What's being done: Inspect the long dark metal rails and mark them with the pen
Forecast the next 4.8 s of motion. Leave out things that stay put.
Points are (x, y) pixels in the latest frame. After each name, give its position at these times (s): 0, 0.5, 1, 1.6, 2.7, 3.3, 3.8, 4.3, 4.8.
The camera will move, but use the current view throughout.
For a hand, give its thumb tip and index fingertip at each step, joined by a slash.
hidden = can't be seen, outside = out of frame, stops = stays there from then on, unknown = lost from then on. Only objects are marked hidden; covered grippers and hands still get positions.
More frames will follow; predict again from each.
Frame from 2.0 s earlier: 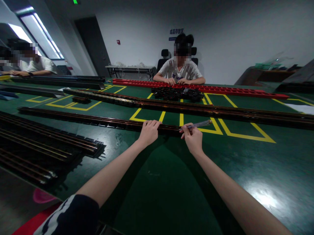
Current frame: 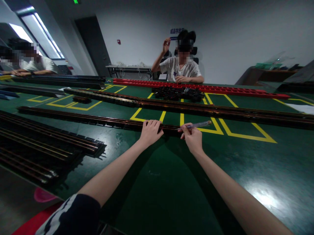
grey marking pen: (196, 125) (195, 125) (196, 125) (198, 125) (202, 124) (203, 126) (191, 133) (182, 137) (183, 136)
right hand: (181, 123)/(180, 129) (181, 123)/(180, 128) (182, 123)/(181, 129) (185, 122)/(183, 129) (188, 122)/(186, 128) (190, 121)/(187, 127) (184, 126)/(181, 125) (174, 134)/(176, 132) (183, 136)/(179, 131)

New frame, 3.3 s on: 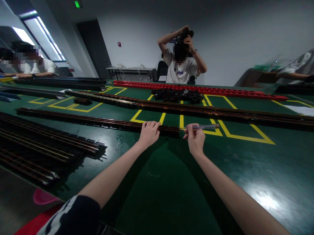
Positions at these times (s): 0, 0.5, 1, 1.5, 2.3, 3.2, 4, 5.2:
long dark metal rail: (100, 122) (99, 122) (101, 123) (106, 124) (116, 125) (127, 127) (136, 128) (150, 129)
grey marking pen: (203, 127) (191, 134) (181, 138) (183, 137) (182, 138) (180, 139) (182, 138) (179, 139)
right hand: (189, 123)/(187, 128) (183, 127)/(181, 126) (174, 136)/(176, 134) (183, 137)/(179, 132) (183, 138)/(178, 133) (179, 136)/(177, 133) (184, 133)/(180, 132) (176, 135)/(177, 133)

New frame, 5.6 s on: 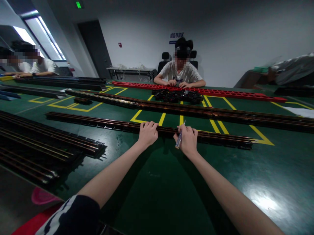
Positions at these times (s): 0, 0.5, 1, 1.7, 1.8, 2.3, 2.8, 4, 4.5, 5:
long dark metal rail: (150, 129) (160, 131) (166, 131) (172, 132) (175, 133) (179, 133) (190, 135) (198, 136) (200, 137) (204, 138)
right hand: (176, 134)/(177, 133) (178, 135)/(177, 134) (181, 136)/(178, 133) (179, 135)/(176, 134) (182, 134)/(178, 134) (176, 136)/(176, 134) (183, 134)/(179, 133) (182, 136)/(178, 133) (179, 134)/(176, 133) (175, 135)/(174, 134)

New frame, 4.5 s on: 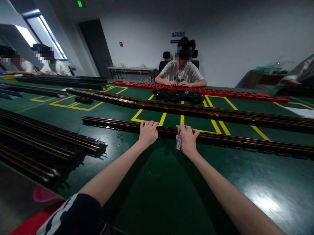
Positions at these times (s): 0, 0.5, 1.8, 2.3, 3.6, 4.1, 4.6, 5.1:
long dark metal rail: (201, 137) (205, 138) (209, 138) (217, 139) (225, 139) (227, 139) (227, 139) (232, 139)
grey marking pen: (179, 140) (178, 142) (178, 140) (183, 137) (190, 139) (192, 138) (190, 138) (193, 137)
left hand: (155, 129)/(158, 124) (155, 129)/(159, 124) (156, 128)/(159, 123) (157, 129)/(160, 123) (163, 127)/(164, 124) (167, 128)/(166, 123) (167, 129)/(166, 123) (167, 126)/(166, 122)
right hand: (180, 134)/(177, 133) (176, 135)/(175, 133) (174, 133)/(176, 133) (178, 132)/(181, 132) (186, 134)/(186, 133) (195, 134)/(190, 133) (186, 133)/(187, 132) (196, 133)/(191, 132)

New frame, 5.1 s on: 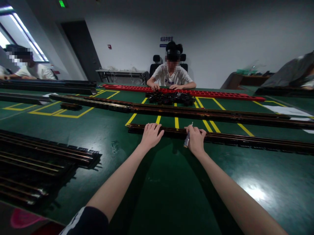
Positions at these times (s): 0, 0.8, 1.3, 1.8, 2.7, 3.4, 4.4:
long dark metal rail: (223, 138) (222, 138) (222, 138) (216, 137) (204, 137) stops
grey marking pen: (187, 138) (184, 140) (184, 139) (184, 139) (156, 116) (144, 120) (144, 119)
left hand: (163, 130)/(161, 126) (159, 128)/(159, 127) (128, 122)/(128, 119) (128, 122)/(132, 126) (127, 122)/(132, 124) stops
right hand: (190, 135)/(185, 134) (181, 134)/(180, 134) (181, 134)/(181, 133) (181, 135)/(181, 132) (146, 116)/(145, 120) (137, 121)/(137, 123) (137, 122)/(136, 123)

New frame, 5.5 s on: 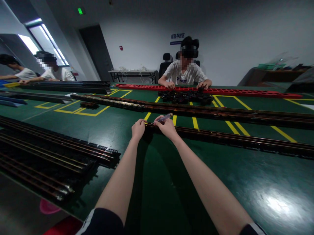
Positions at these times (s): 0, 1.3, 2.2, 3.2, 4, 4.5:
grey marking pen: (163, 119) (172, 119) (176, 118) (187, 121) (186, 121) (189, 120)
left hand: (142, 122)/(147, 123) (145, 121)/(148, 123) (146, 121)/(150, 120) (163, 130)/(164, 125) stops
right hand: (155, 122)/(154, 123) (163, 123)/(163, 124) (166, 122)/(165, 123) (176, 124)/(176, 126) (174, 125)/(176, 126) (177, 123)/(178, 125)

